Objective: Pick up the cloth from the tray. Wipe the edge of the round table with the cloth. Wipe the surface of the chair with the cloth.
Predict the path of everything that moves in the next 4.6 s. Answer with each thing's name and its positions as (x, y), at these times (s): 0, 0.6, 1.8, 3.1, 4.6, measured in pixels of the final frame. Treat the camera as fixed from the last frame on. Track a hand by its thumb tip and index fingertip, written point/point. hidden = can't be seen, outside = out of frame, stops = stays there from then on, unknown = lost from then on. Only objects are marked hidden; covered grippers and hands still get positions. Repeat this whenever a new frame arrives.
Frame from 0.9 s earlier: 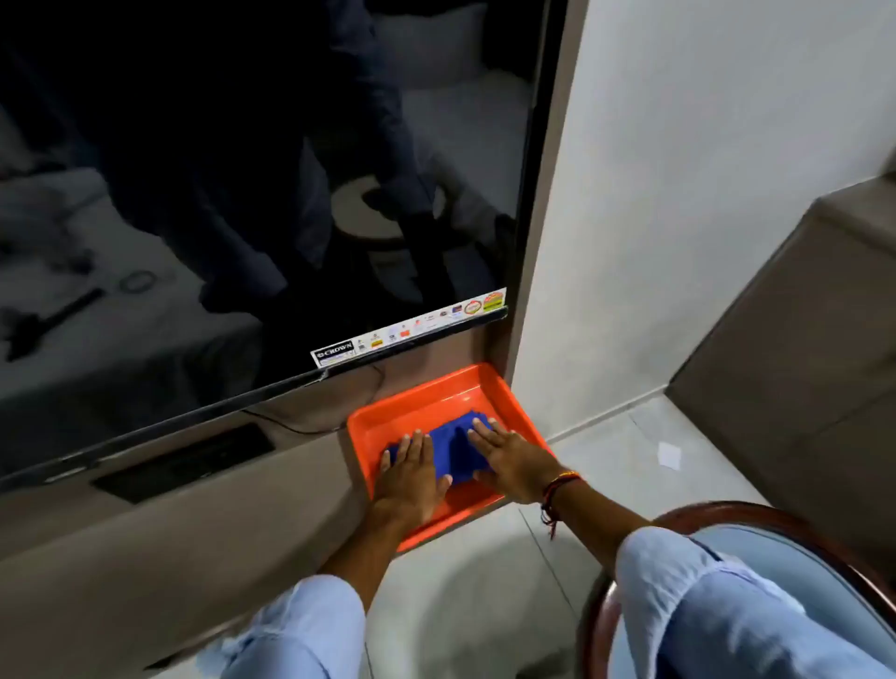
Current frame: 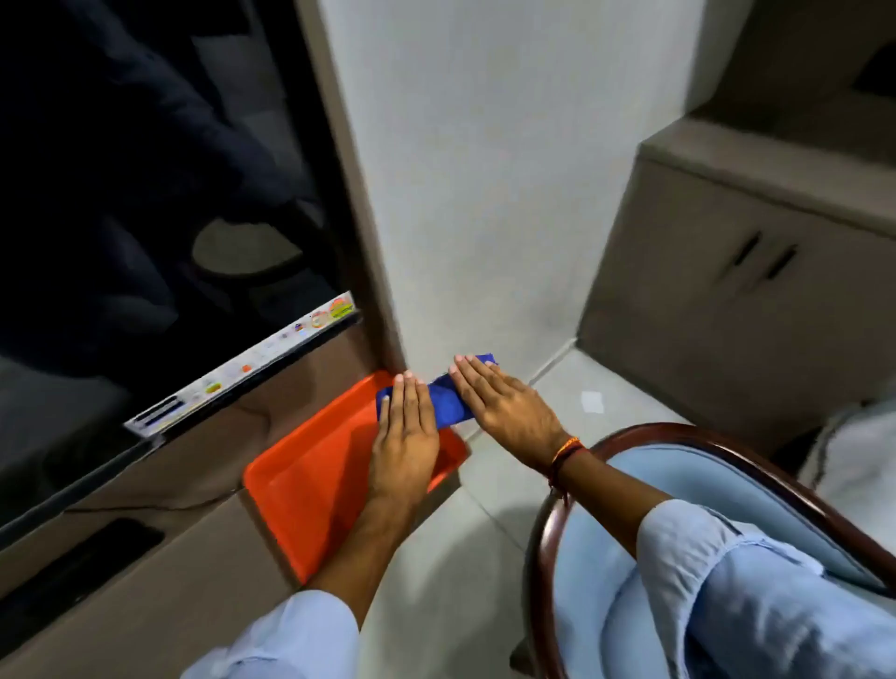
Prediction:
folded blue cloth: (442, 395) outside outside outside outside
left hand: (414, 424)/(411, 387) outside outside outside (817, 528)/(800, 470)
right hand: (487, 398)/(462, 374) outside outside outside outside/(706, 674)

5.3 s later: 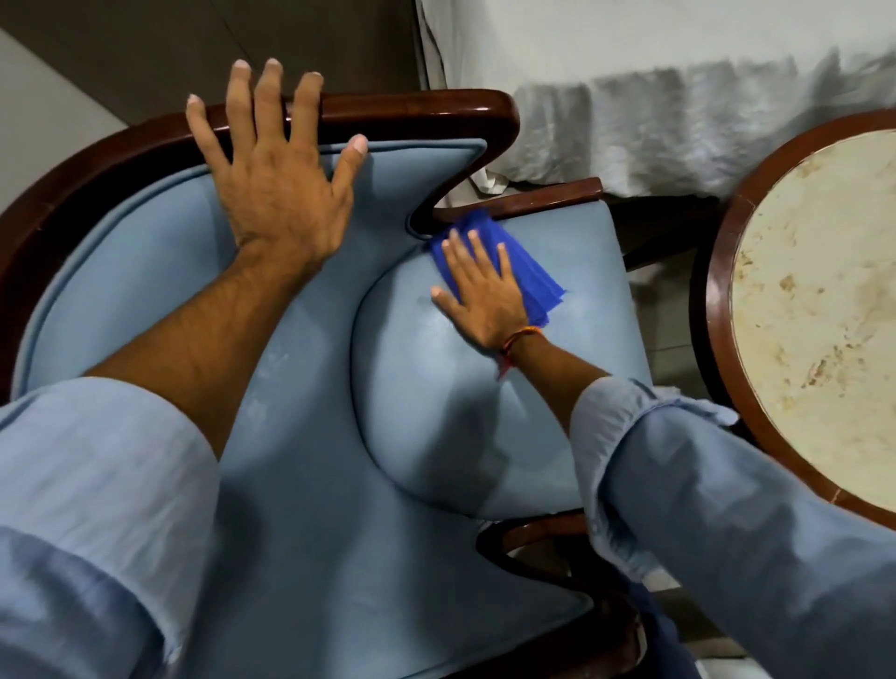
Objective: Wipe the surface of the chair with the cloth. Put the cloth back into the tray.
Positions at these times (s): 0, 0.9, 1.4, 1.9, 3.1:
folded blue cloth: (497, 270) (342, 345) (245, 485) (274, 326) hidden
left hand: (357, 135)/(302, 69) (86, 332)/outside (80, 322)/outside (71, 321)/outside unknown
right hand: (437, 292)/(450, 247) (341, 330)/(356, 305) (244, 555)/(228, 477) (229, 327)/(267, 277) outside

